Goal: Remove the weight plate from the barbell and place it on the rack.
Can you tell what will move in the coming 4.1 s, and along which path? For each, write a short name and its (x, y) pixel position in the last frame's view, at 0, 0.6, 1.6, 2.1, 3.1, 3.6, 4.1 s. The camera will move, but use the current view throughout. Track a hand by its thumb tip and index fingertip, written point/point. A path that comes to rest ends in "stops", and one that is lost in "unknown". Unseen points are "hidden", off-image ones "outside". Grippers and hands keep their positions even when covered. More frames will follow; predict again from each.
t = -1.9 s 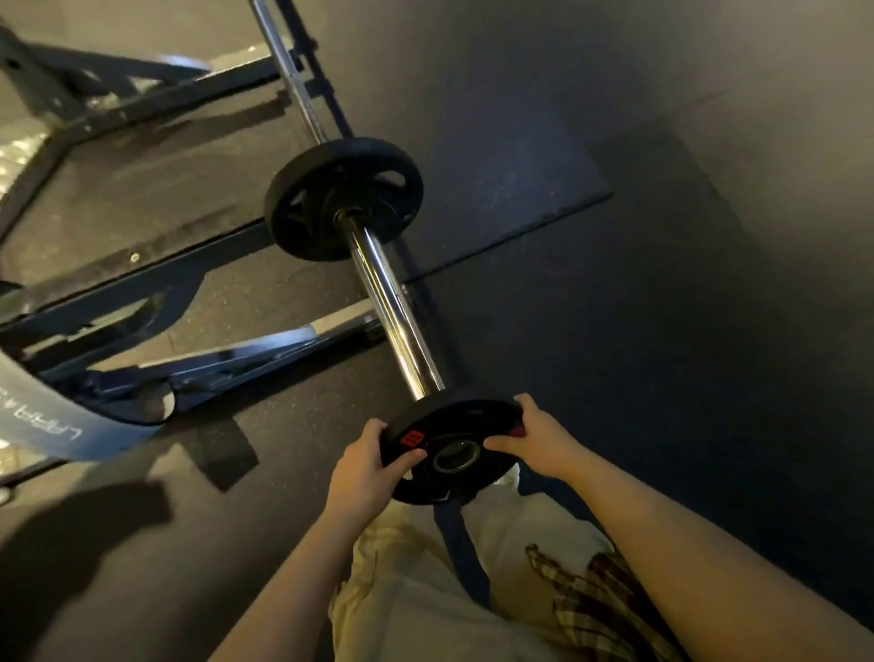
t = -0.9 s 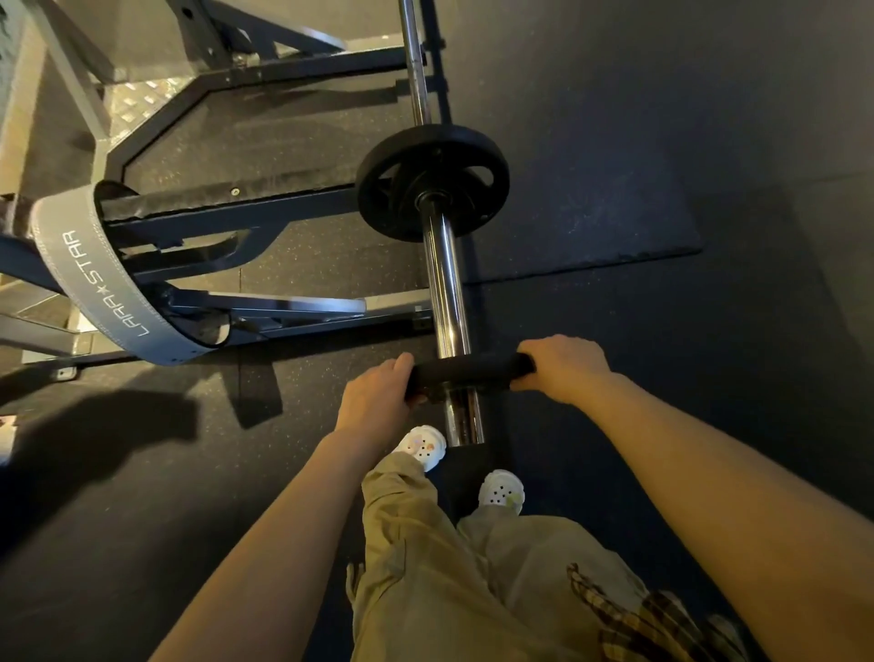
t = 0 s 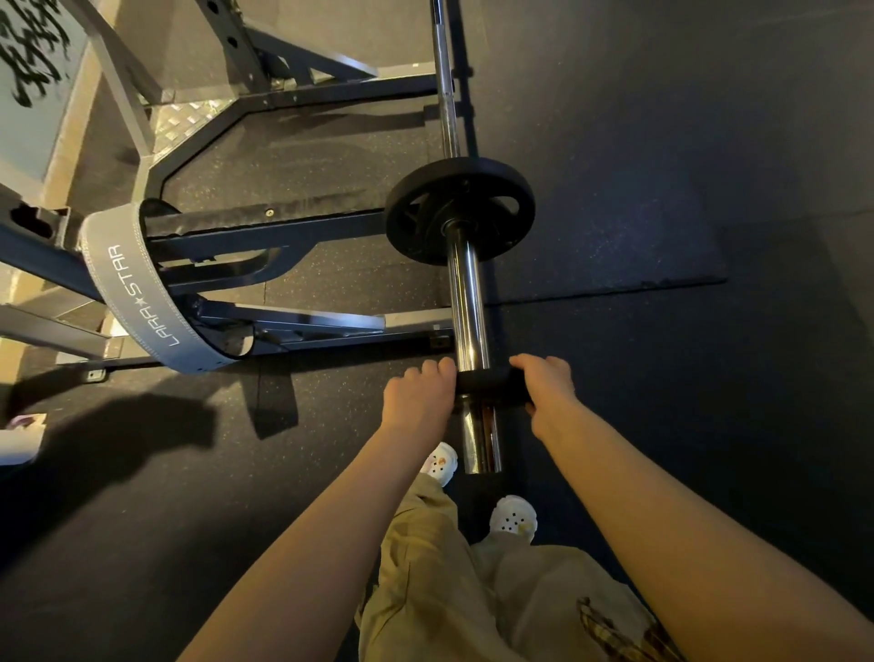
small black weight plate: (481, 385) (482, 345) (465, 302) (467, 288) (465, 267) (476, 265) (477, 238)
left hand: (446, 396)/(447, 359) (453, 367)/(459, 324) (474, 315)/(488, 288) (455, 300)/(434, 292) (429, 280)/(412, 296) (427, 272)/(395, 280) (422, 248)/(396, 274)
right hand: (508, 364)/(534, 361) (508, 327)/(529, 331) (517, 307)/(520, 310) (495, 282)/(526, 286) unknown

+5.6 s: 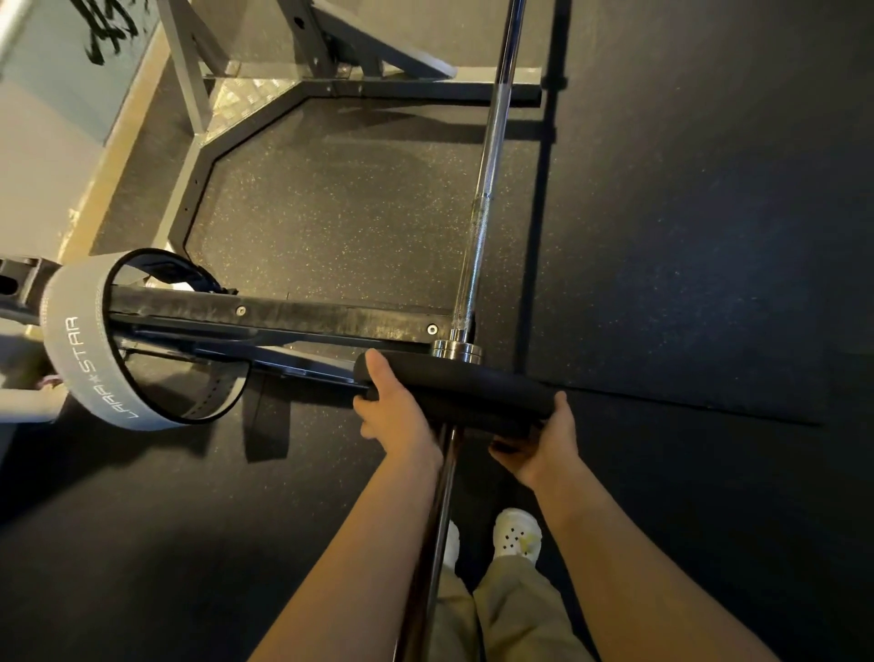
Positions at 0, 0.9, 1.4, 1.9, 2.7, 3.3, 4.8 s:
small black weight plate: (464, 414) (392, 441) (405, 438) (453, 425) hidden hidden hidden
left hand: (379, 349)/(363, 382) (381, 528)/(385, 514) (384, 503)/(389, 484) (605, 367)/(610, 366) (604, 26)/(609, 33) outside outside
right hand: (550, 390)/(522, 407) (482, 440)/(506, 368) (506, 442)/(516, 370) (647, 404)/(619, 363) outside/(718, 10) outside outside

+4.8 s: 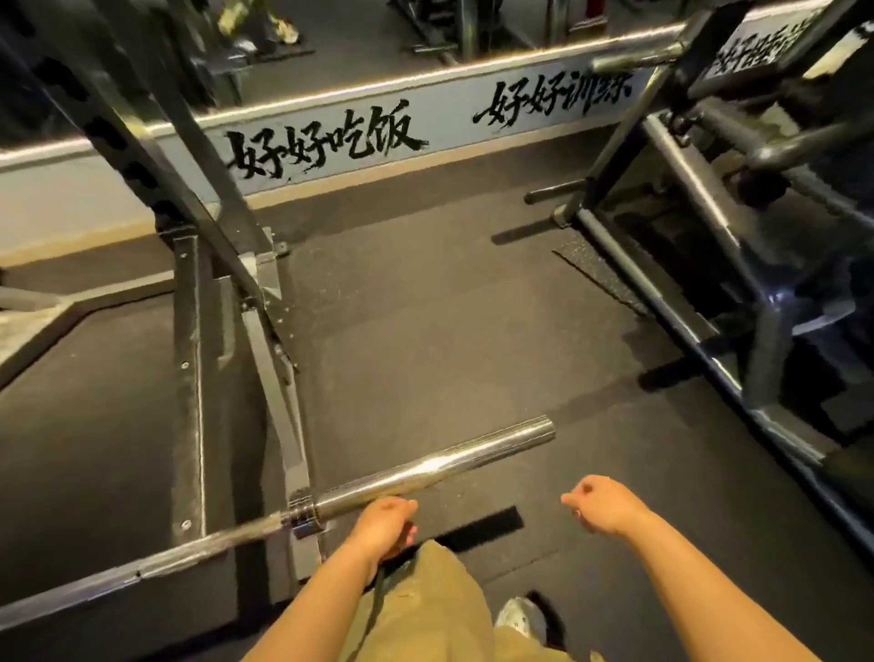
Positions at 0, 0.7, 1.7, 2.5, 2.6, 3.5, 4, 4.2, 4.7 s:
left hand: (410, 508)/(415, 515) (426, 411)/(432, 413) (446, 316)/(455, 307) (288, 158)/(289, 155) (282, 149)/(283, 148) (202, 48)/(202, 49) (203, 48)/(170, 49) (202, 48)/(167, 46) (203, 37)/(165, 34)
right hand: (561, 498)/(576, 510) (517, 349)/(529, 346) (461, 289)/(465, 282) (350, 144)/(358, 145) (355, 153)/(358, 155) (213, 39)/(218, 45) (189, 33)/(168, 19) (188, 36)/(168, 23) (198, 38)/(173, 26)

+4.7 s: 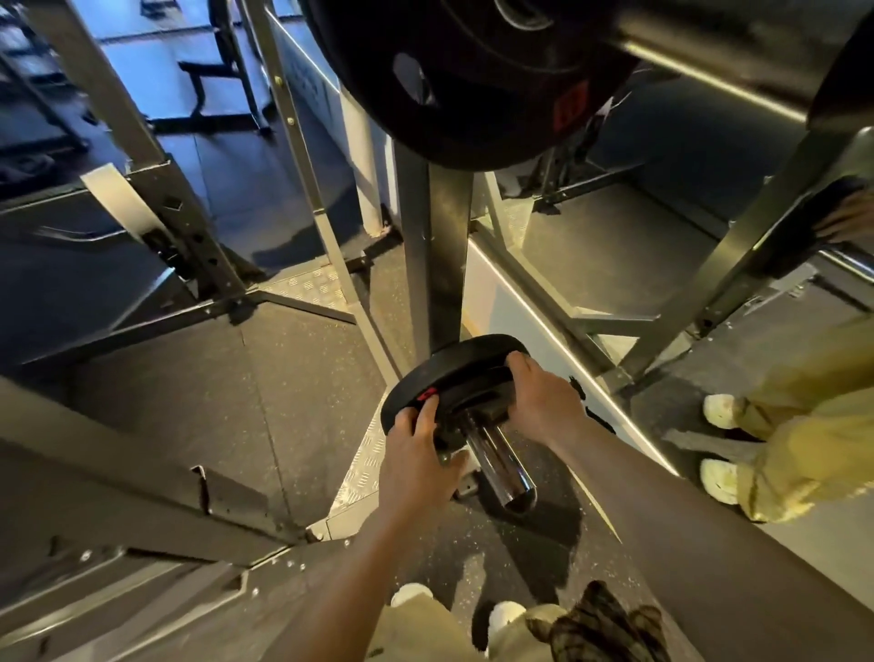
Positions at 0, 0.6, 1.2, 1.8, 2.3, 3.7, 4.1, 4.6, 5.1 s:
small black 2.5 kg weight plate: (468, 410) (468, 405) (468, 414) (475, 404) (470, 409) (475, 431) stops
left hand: (467, 443)/(428, 386) (461, 450)/(437, 395) (437, 438)/(419, 416) (462, 410)/(452, 382) (447, 431)/(440, 404) (438, 464)/(432, 446) (450, 454)/(440, 436) (443, 473)/(438, 439) (456, 455)/(443, 440)
right hand: (509, 406)/(506, 360) (507, 383)/(496, 369) (464, 405)/(452, 373) (506, 391)/(495, 373) (485, 397)/(472, 375) (515, 414)/(495, 383) (488, 425)/(481, 399) (510, 418)/(491, 389) (504, 429)/(492, 395)

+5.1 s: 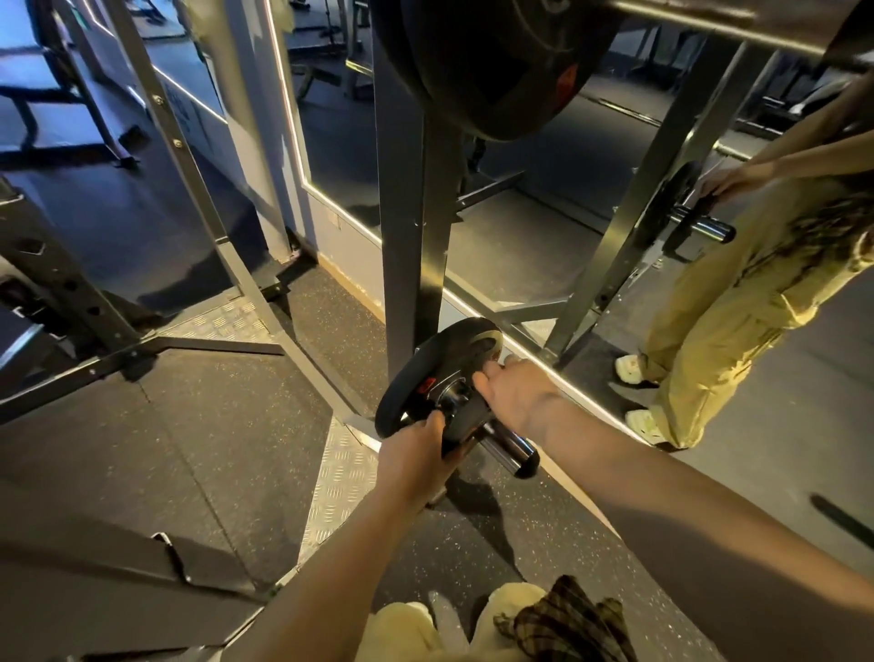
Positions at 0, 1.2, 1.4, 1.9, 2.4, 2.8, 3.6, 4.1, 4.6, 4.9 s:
small black 2.5 kg weight plate: (468, 419) (474, 434) (477, 430) (488, 416) (481, 435) (514, 420) (510, 442) (520, 433) (508, 455) (525, 444)
left hand: (465, 435)/(447, 426) (466, 463)/(457, 438) (464, 463)/(457, 436) (475, 446)/(461, 425) (472, 469)/(462, 453) (517, 442)/(499, 436) (513, 473)/(500, 461) (515, 468)/(503, 451) (504, 497)/(504, 475) (524, 476)/(511, 466)
right hand: (505, 399)/(484, 372) (492, 407)/(477, 389) (495, 410)/(471, 391) (520, 394)/(505, 376) (508, 411)/(493, 387) (534, 407)/(530, 404) (536, 419)/(527, 407) (540, 413)/(539, 411) (539, 427)/(528, 397) (550, 422)/(540, 410)

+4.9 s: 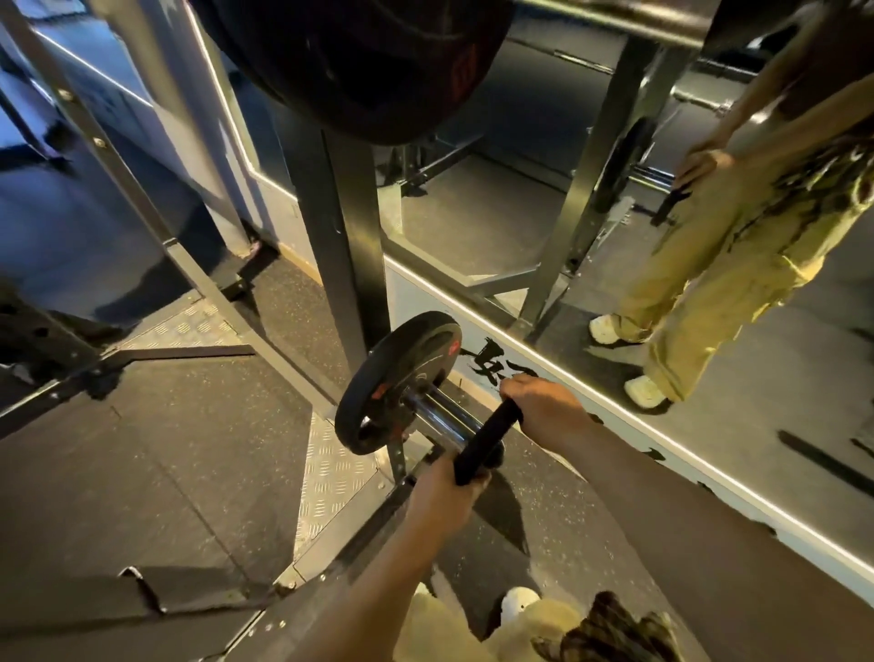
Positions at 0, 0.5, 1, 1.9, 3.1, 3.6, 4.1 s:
small black 2.5 kg weight plate: (488, 438) (483, 451) (559, 521) hidden outside outside outside
left hand: (488, 471)/(476, 461) (489, 476)/(477, 466) (561, 503)/(547, 500) unknown
right hand: (510, 413)/(500, 402) (509, 424)/(498, 406) (576, 465)/(576, 464) unknown

